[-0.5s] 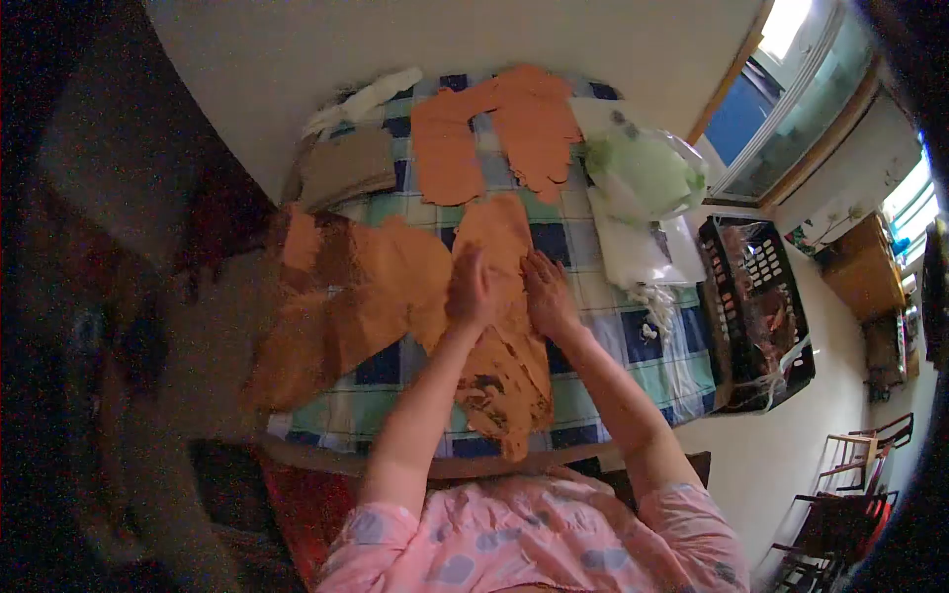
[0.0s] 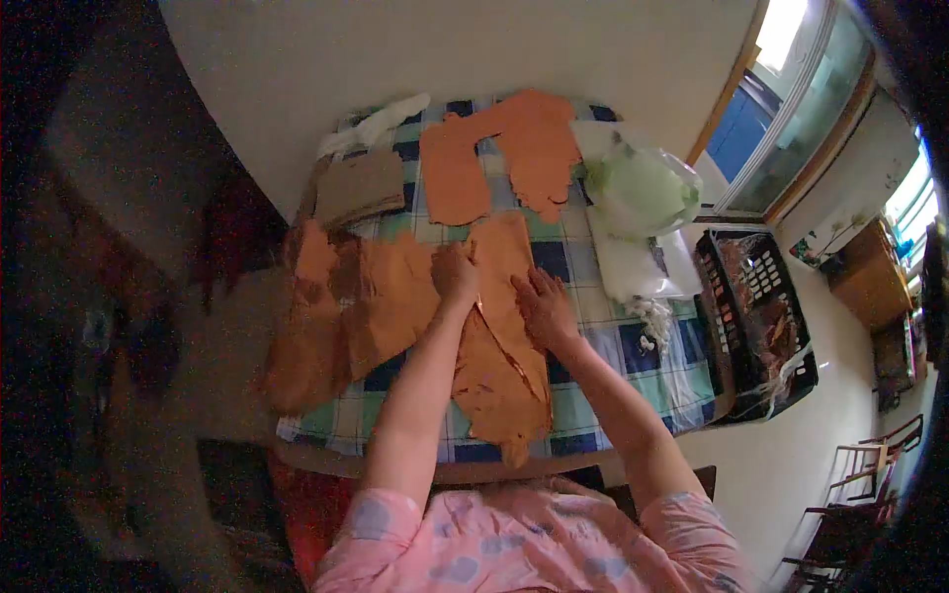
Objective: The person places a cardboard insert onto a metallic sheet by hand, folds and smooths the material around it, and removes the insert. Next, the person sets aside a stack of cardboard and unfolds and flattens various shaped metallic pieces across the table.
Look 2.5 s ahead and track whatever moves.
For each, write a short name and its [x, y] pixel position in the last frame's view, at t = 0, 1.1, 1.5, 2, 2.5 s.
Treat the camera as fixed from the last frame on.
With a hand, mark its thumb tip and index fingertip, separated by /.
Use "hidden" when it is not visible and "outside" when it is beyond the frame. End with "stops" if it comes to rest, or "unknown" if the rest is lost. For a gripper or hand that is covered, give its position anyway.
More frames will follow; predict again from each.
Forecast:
left hand: [471, 258]/[459, 252] [499, 279]/[496, 258] [448, 268]/[435, 246] [430, 271]/[415, 251] [465, 336]/[465, 308]
right hand: [526, 301]/[518, 278] [516, 285]/[509, 259] stops

